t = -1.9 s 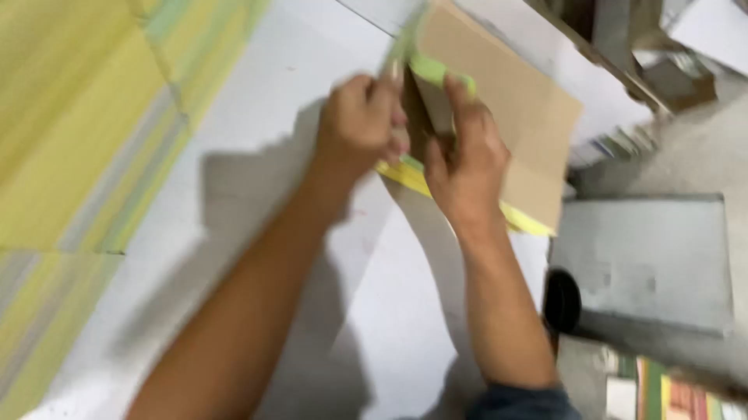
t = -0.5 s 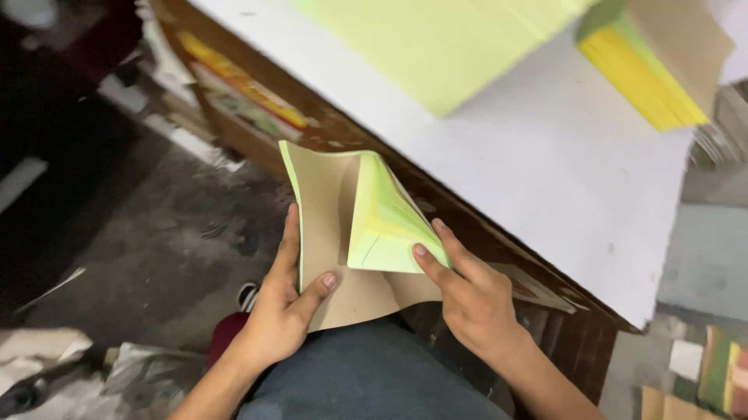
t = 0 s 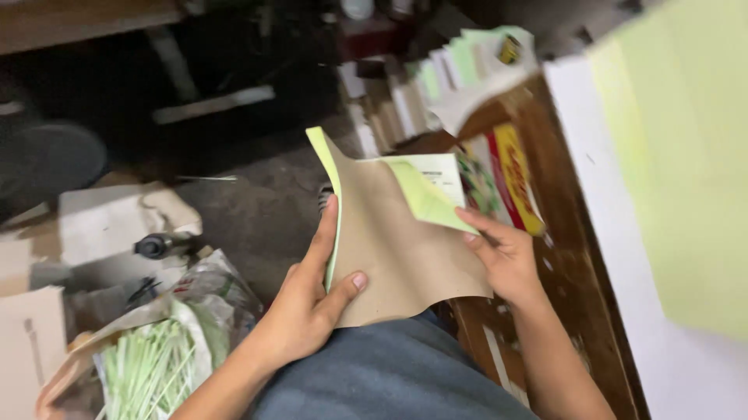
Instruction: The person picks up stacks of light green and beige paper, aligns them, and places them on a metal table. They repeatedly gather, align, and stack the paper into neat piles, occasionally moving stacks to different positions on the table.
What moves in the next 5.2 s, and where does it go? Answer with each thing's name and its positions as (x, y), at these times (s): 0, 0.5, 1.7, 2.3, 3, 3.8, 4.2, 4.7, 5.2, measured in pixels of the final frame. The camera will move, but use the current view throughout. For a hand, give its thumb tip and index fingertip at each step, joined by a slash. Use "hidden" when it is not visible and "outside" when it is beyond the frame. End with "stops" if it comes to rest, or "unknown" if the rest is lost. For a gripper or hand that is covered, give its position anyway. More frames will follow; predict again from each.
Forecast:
thin green paper stack with beige cover: (392, 239) outside outside outside outside outside outside outside outside
left hand: (360, 277)/(329, 196) outside outside outside outside outside outside outside outside
right hand: (467, 235)/(462, 211) outside outside outside outside outside outside outside outside

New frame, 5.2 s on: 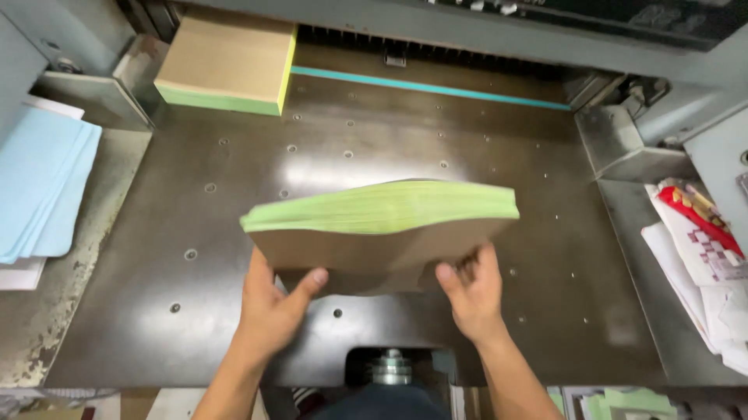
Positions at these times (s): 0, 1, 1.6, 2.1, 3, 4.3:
thin green paper stack with beige cover: (380, 237) (398, 223) (373, 268) (360, 281) (340, 269) (341, 293)
left hand: (316, 265)/(299, 234) (341, 205)/(341, 198) (280, 275)/(305, 292) (283, 268)/(273, 248) (243, 298)/(242, 280) (247, 309)/(242, 286)
right hand: (445, 262)/(454, 231) (411, 266)/(406, 254) (416, 300)/(406, 289) (434, 239)/(421, 236) (416, 298)/(427, 281) (400, 315)/(413, 295)

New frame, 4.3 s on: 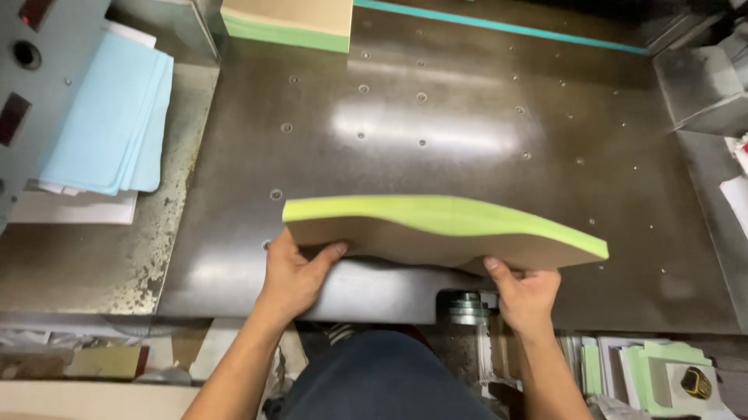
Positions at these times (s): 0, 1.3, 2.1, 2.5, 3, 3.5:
thin green paper stack with beige cover: (432, 233) (502, 196) (474, 197) (402, 172) (377, 202) (371, 190)
left hand: (341, 246)/(333, 223) (449, 214)/(442, 187) (370, 232)/(360, 212) (346, 206)/(332, 191) (340, 217)/(309, 193) (398, 263)/(390, 259)
right hand: (490, 257)/(501, 238) (543, 226)/(545, 187) (479, 230)/(488, 214) (443, 221)/(458, 198) (419, 210)/(425, 188) (417, 207)/(421, 184)

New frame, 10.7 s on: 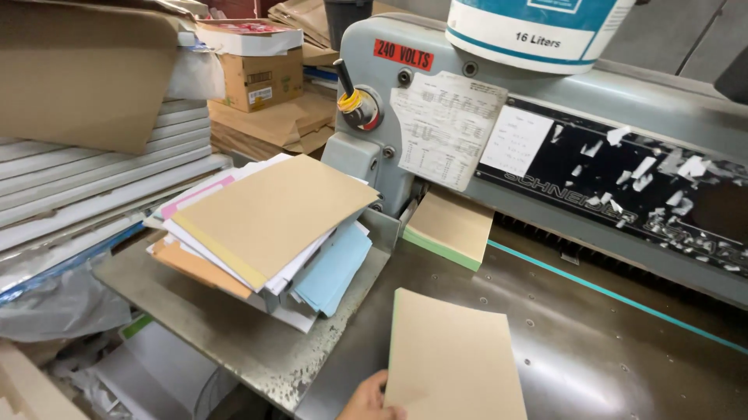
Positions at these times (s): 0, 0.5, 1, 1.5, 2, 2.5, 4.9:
thin green paper stack with beige cover: (453, 362) (466, 312) (476, 283) (467, 262) (452, 231) (450, 224) (585, 349)
thick green paper stack with beige cover: (450, 228) (450, 228) (450, 228) (450, 228) (450, 228) (447, 232) (571, 365)
left hand: (403, 402)/(408, 370) (424, 334)/(424, 311) (439, 274)/(443, 256) (424, 252)/(435, 254) (439, 261)/(422, 256) (443, 224)/(420, 236) unknown

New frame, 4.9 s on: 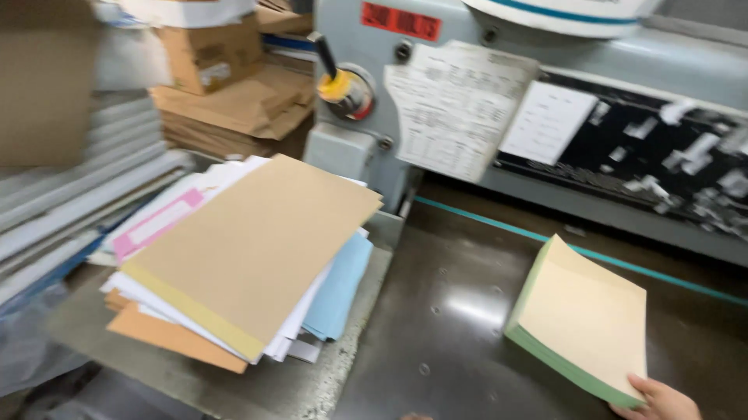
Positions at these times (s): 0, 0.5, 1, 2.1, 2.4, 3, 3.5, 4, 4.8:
thin green paper stack with beige cover: (584, 317) (617, 290) (613, 265) (620, 275) (620, 275) (620, 275) (620, 275) (600, 261) (566, 279)
thick green paper stack with beige cover: (573, 336) (620, 305) (618, 280) (617, 291) (617, 291) (617, 291) (617, 291) (596, 276) (559, 291)
right hand: (629, 374)/(624, 379) (572, 309)/(568, 310) (568, 277)/(572, 287) (554, 287)/(562, 285) (556, 291)/(564, 288) (558, 294)/(567, 290) (553, 294)/(560, 288) (660, 315)/(667, 320) (628, 291)/(621, 288)

